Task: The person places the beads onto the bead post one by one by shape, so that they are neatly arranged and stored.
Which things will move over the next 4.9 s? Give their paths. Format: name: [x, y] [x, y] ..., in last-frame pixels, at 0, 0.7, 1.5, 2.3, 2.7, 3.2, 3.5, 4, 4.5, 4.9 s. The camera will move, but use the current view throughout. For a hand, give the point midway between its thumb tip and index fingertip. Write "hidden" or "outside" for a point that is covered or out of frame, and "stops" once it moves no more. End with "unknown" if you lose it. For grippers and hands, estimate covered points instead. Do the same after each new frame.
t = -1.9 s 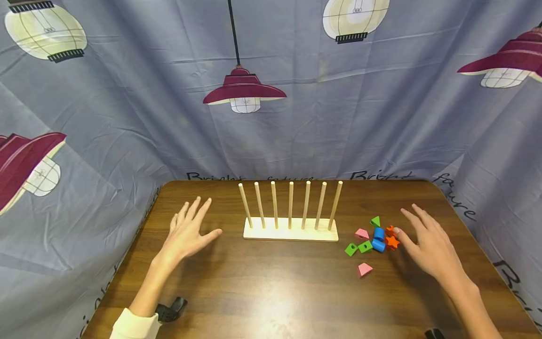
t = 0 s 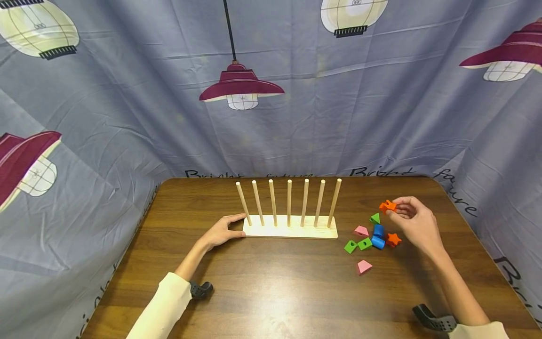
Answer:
orange star bead: [388, 206] [312, 182] [239, 173] [243, 202] [248, 219] stops
right hand: [395, 207] [318, 182] [243, 173] [249, 203] [253, 219] [264, 224] [297, 229] [393, 232] [395, 235] [396, 228]

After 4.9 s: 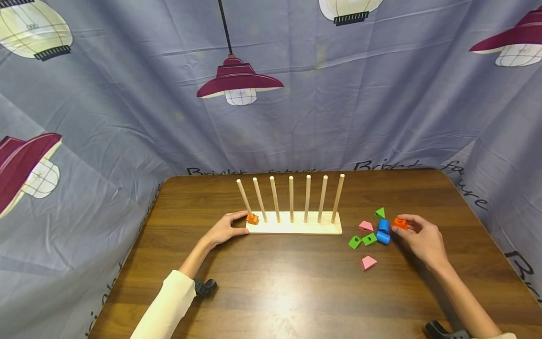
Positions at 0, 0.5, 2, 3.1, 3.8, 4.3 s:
orange star bead: [400, 224] [390, 209] [236, 176] [245, 198] [251, 213] [252, 213]
right hand: [402, 223] [392, 208] [238, 177] [249, 199] [255, 215] [274, 222]

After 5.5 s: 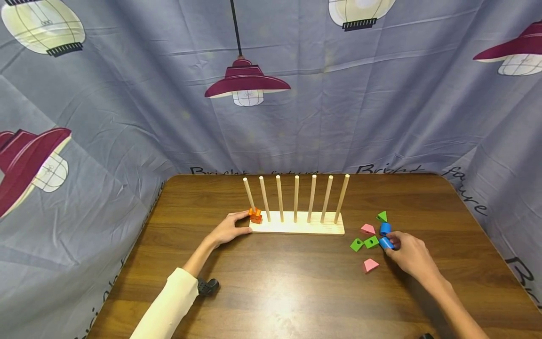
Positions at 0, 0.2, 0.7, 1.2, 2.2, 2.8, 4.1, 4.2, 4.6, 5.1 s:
blue cylinder bead: [386, 244] [387, 245] [379, 221] [329, 185] [260, 175] [265, 203] [268, 217] stops
right hand: [394, 244] [395, 246] [383, 223] [331, 186] [263, 178] [270, 205] [290, 221] [297, 222] [352, 220] [396, 234]

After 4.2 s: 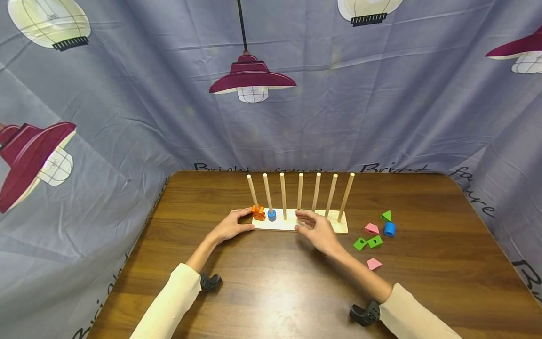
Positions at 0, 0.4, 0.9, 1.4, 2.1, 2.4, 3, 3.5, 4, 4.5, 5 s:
blue cylinder bead: [390, 229] [389, 229] [389, 228] [388, 227] [391, 218] [378, 206] [322, 190] [275, 176] [262, 169] [265, 174] [268, 193]
right hand: [300, 220] [357, 219] [400, 234] [395, 232] [398, 221] [384, 210] [327, 194] [279, 179] [266, 173] [270, 177] [272, 194]

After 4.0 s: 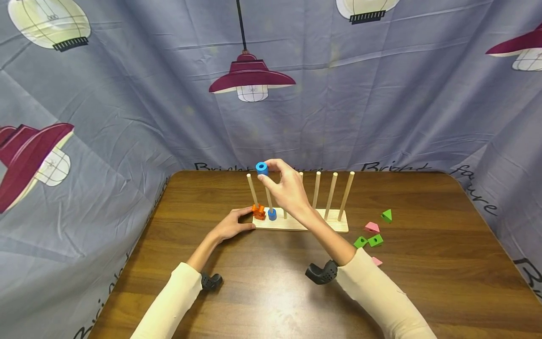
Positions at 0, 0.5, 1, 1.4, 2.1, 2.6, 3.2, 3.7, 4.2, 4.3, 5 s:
blue cylinder bead: [262, 169] [265, 174] [268, 192] [270, 205] stops
pink trapezoid bead: [377, 261] [377, 261] [377, 261] [377, 261] [377, 261] [377, 261] [375, 263] [373, 263] [371, 266] [371, 268] [351, 239]
right hand: [266, 172] [270, 177] [273, 194] [276, 208] [289, 210] [348, 227] [381, 264] [381, 268] [377, 268] [376, 270] [354, 241]

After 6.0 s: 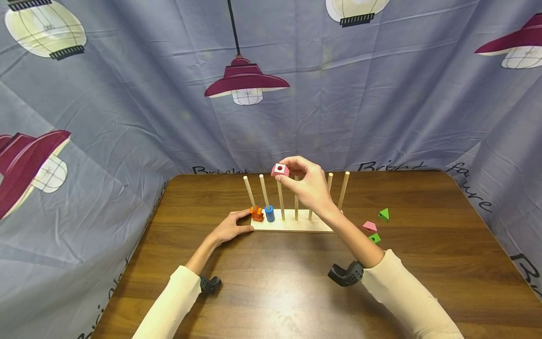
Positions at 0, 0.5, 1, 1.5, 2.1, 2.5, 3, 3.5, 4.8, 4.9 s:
pink trapezoid bead: [280, 170] [279, 176] [281, 196] [283, 215] stops
pink trapezoid bead: [369, 226] [369, 226] [369, 226] [369, 226] [369, 226] [369, 226] [369, 225] [368, 224] [304, 176] [290, 174]
right hand: [283, 172] [281, 177] [285, 196] [287, 215] [303, 219] [354, 216] [379, 228] [373, 225] [309, 176] [296, 174]

